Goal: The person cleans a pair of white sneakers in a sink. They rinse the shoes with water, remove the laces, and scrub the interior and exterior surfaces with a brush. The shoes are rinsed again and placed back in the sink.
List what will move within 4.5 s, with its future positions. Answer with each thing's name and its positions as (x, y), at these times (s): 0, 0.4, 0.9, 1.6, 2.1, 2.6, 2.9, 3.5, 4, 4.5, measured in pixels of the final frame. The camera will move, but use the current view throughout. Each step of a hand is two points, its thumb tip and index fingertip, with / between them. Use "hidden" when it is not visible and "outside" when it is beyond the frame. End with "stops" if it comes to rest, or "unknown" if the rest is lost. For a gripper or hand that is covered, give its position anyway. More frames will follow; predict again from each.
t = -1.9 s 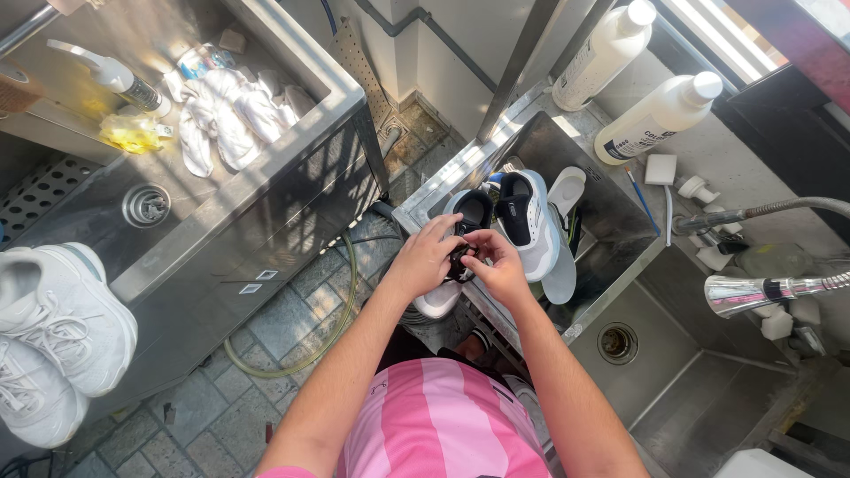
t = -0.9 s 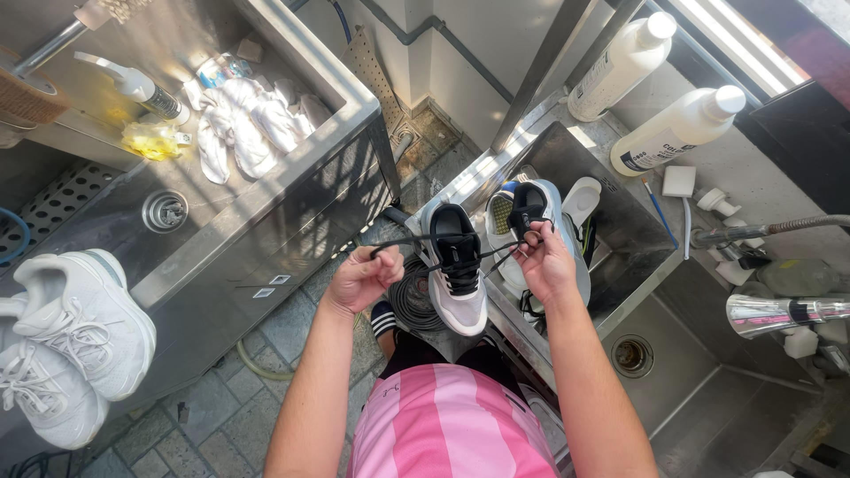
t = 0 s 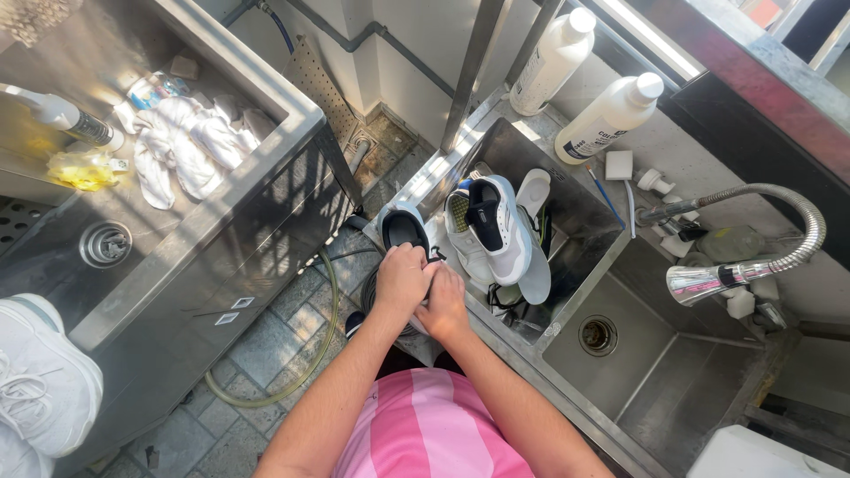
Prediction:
white sneaker with black lining: (413, 259) (418, 240) (428, 256) (423, 247) (424, 249) (417, 246) (410, 245) (422, 257) (436, 256) (434, 246)
black shoelace: (436, 255) (440, 261) (445, 268) (449, 253) (443, 266) (447, 260) (455, 265) (436, 267) (448, 271) (445, 256)
chrome flexible faucet sprayer: (701, 281) (701, 281) (701, 281) (701, 281) (701, 281) (701, 281) (701, 281) (701, 281) (701, 281) (755, 328)
left hand: (437, 264)/(422, 267) (438, 266)/(428, 277) (443, 280)/(439, 291) (456, 277)/(462, 294) (471, 306)/(468, 322) (465, 264)/(437, 291) (437, 249)/(427, 260) (443, 247)/(424, 245) (470, 254)/(441, 251) (569, 283)/(552, 274)
right hand: (413, 301)/(435, 261) (439, 281)/(445, 235) (430, 296)/(435, 253) (431, 272)/(442, 240) (423, 280)/(434, 247) (417, 274)/(425, 263) (417, 276)/(435, 240) (543, 309)/(540, 301) (707, 329)/(743, 299) outside/(791, 296)

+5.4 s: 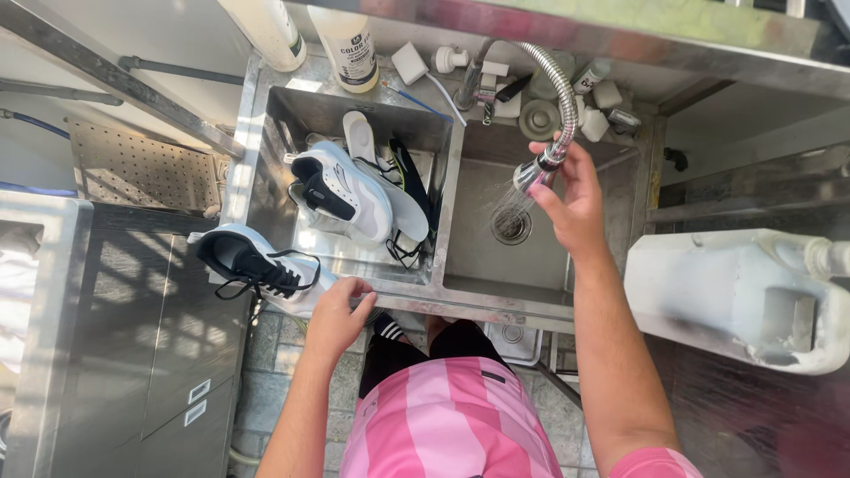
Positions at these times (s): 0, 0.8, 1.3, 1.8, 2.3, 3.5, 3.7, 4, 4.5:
chrome flexible faucet sprayer: (535, 173) (526, 190) (517, 197) (516, 188) (503, 198) (532, 142) (513, 152) (508, 190) (559, 194)
left hand: (373, 295)/(365, 289) (486, 152)/(493, 117) (489, 151)/(495, 119) (531, 199)/(541, 158) (522, 205)/(512, 175) (383, 242)/(385, 238) (411, 245)/(412, 240) (420, 247)/(419, 242) (442, 240)/(441, 237)
right hand: (540, 186)/(551, 145) (524, 212)/(525, 173) (522, 231)/(527, 185) (500, 199)/(496, 199) (485, 219)/(503, 182) (532, 125)/(532, 131) (512, 136)/(511, 143) (502, 172)/(502, 177) (547, 218)/(546, 192)

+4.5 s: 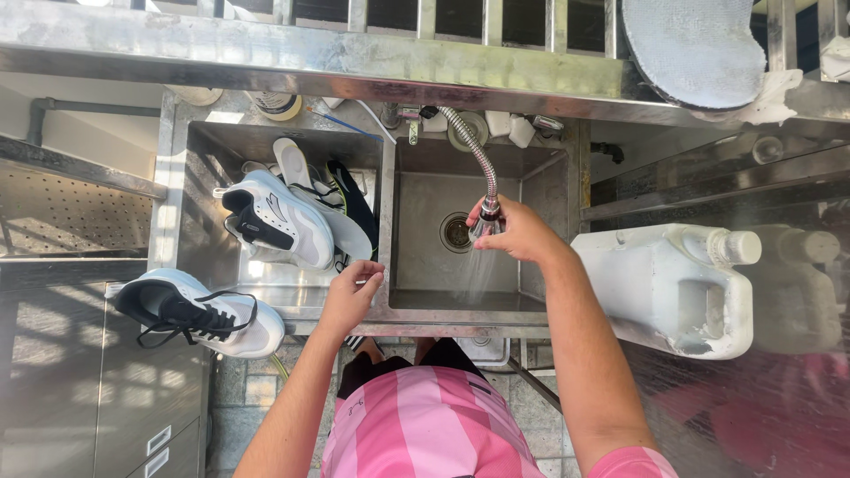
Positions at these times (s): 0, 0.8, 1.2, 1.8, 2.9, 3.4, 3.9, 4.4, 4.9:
chrome flexible faucet sprayer: (487, 223) (498, 180) (450, 191) (438, 247) (493, 215) (508, 162) (482, 170) (406, 222) (439, 244)
left hand: (380, 276)/(380, 271) (349, 287)/(349, 279) (329, 305)/(329, 296) (358, 301)/(359, 291) (525, 233)/(522, 196) (555, 163)/(545, 151) (516, 165)/(511, 159) (420, 226)/(431, 211) (450, 256)/(455, 227)
right hand: (477, 248)/(474, 222) (484, 190)/(488, 165) (430, 200)/(438, 177) (422, 268)/(423, 245) (529, 260)/(518, 256) (543, 273)/(537, 266) (538, 270)/(538, 262) (492, 253)/(485, 247) (443, 257)/(440, 248)

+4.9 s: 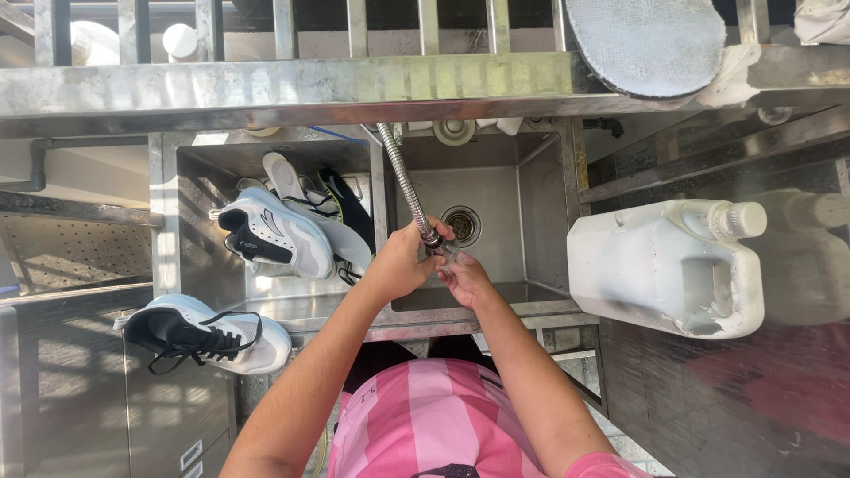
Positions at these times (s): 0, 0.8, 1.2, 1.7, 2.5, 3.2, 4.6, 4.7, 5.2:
chrome flexible faucet sprayer: (438, 246) (412, 245) (435, 226) (453, 224) (466, 236) stops
round gray drain stopper: (454, 130) (461, 142) (464, 207) (471, 237) (457, 228) (465, 233) (463, 232) (463, 235) (467, 242)
left hand: (442, 261)/(444, 232) (418, 250)/(414, 230) (443, 233)/(437, 215) (465, 228)/(458, 201) (374, 282)/(371, 274) (371, 286)/(370, 278) stops
right hand: (443, 259)/(440, 250) (463, 142)/(457, 147) (475, 215)/(475, 204) (482, 227)/(481, 222) (467, 230)/(484, 213) (453, 256)/(459, 244) (444, 261)/(457, 229) (443, 256)/(452, 223) (442, 241)/(452, 227)

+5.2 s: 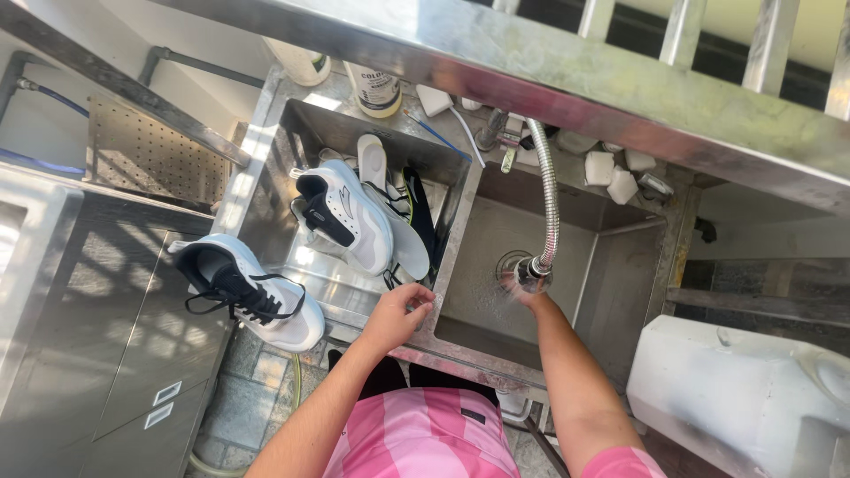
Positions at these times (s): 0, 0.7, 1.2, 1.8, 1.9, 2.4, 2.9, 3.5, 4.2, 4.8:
white sneaker with black lining: (248, 292) (247, 315) (247, 325) (247, 322) (237, 325) (250, 316) (247, 321) (255, 318) (240, 329) (249, 324)
black shoelace: (252, 300) (267, 315) (256, 325) (264, 320) (258, 315) (254, 314) (251, 325) (251, 322) (246, 325) (257, 327)
left hand: (430, 303)/(430, 295) (236, 334)/(232, 331) (182, 330)/(181, 322) (211, 325)/(206, 319) (188, 327)/(186, 320) (185, 328)/(182, 323) (199, 346)/(189, 344) (105, 305)/(96, 304) (184, 335)/(182, 330) (205, 320)/(200, 314)
right hand: (496, 271)/(508, 259) (453, 310)/(464, 305) (316, 297)/(317, 282) (298, 286)/(300, 285) (322, 262)/(326, 259) (285, 241)/(281, 219) (233, 337)/(218, 326) (238, 337)/(224, 329) (221, 354)/(217, 353) (221, 339)/(216, 336)

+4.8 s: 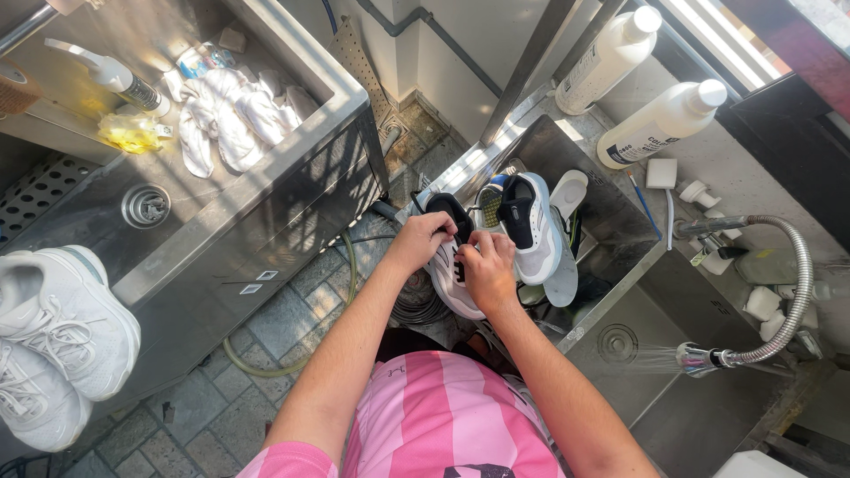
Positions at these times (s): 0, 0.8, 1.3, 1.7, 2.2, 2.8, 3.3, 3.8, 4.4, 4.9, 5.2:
white sneaker with black lining: (454, 256) (457, 255) (461, 255) (454, 249) (477, 265) (473, 251) (484, 259) (482, 259) (486, 238) (458, 248) (458, 231)
black shoelace: (460, 263) (464, 249) (489, 272) (464, 253) (496, 273) (475, 261) (492, 265) (493, 260) (503, 250) (475, 262) (467, 247)
left hand: (450, 236)/(451, 229) (452, 238)/(451, 235) (454, 240)/(454, 233) (455, 240)/(456, 233) (471, 249)/(468, 244) (464, 256)/(468, 250) (476, 253)/(473, 247) (473, 259)/(469, 263) (487, 269)/(485, 263) (441, 256)/(455, 268) (408, 258)/(430, 273)
right hand: (460, 259)/(462, 254) (456, 256)/(463, 252) (535, 290)/(537, 286) (458, 262)/(469, 256) (507, 302)/(508, 297) (456, 261)/(467, 277) (466, 292)/(473, 303) (598, 202)/(627, 183) (486, 266)/(515, 242) (461, 272)/(494, 245) (456, 258)/(491, 233)

